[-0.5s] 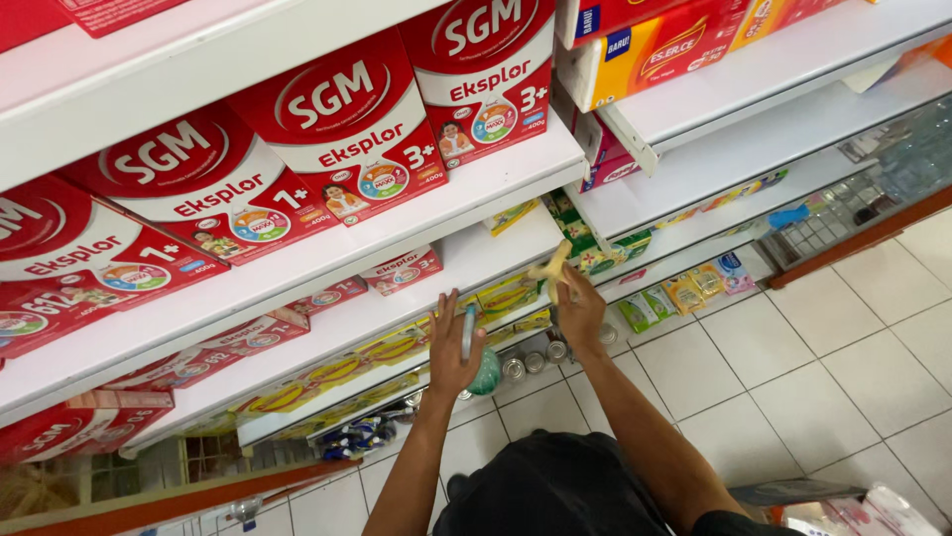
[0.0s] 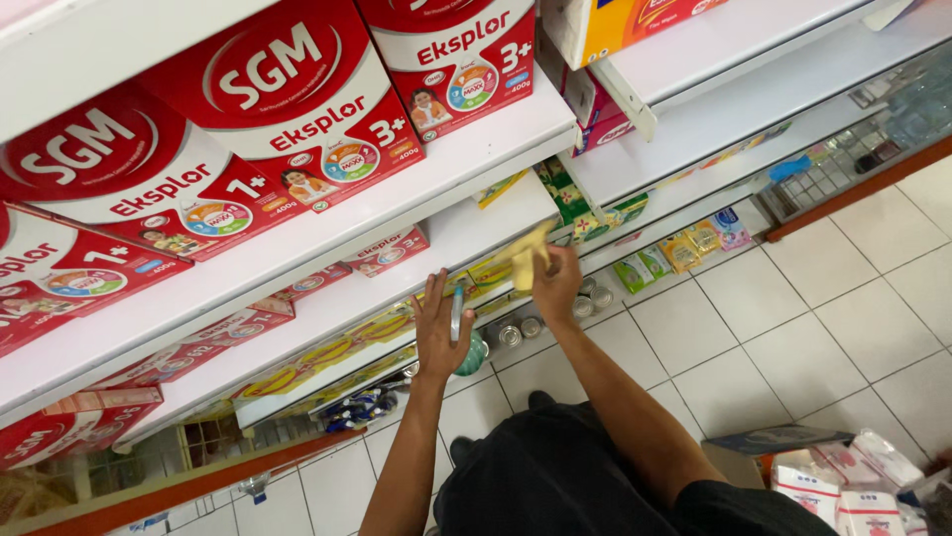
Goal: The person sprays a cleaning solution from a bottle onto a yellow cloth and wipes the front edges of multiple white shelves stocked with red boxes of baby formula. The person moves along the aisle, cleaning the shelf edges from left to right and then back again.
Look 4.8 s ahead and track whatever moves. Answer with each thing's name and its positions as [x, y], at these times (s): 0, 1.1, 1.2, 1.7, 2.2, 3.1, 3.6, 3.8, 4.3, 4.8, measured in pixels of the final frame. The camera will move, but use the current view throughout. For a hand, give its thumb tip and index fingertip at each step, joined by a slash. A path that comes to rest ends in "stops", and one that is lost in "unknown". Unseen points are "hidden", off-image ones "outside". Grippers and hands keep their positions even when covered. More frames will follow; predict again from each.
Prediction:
green spray bottle: [469, 348] [402, 384] [391, 387] [324, 411] [236, 456] [157, 509] [197, 497] [228, 488] [396, 386] [548, 347]
yellow cloth: [530, 253] [475, 276] [462, 282] [353, 326] [242, 374] [117, 438] [170, 416] [224, 392] [410, 290] [545, 271]
left hand: [469, 310]/[459, 289] [398, 351]/[385, 326] [386, 356]/[375, 333] [315, 380]/[303, 357] [210, 424]/[201, 410] [113, 493]/[103, 478] [165, 466]/[165, 450] [209, 449]/[206, 432] [401, 344]/[397, 319] [544, 320]/[529, 296]
right hand: [536, 252]/[546, 246] [485, 256]/[502, 243] [470, 266]/[487, 251] [350, 322]/[358, 313] [257, 389]/[240, 383] [148, 457]/[141, 453] [201, 440]/[186, 434] [252, 420]/[231, 413] [426, 325]/[410, 313] [551, 284]/[547, 267]

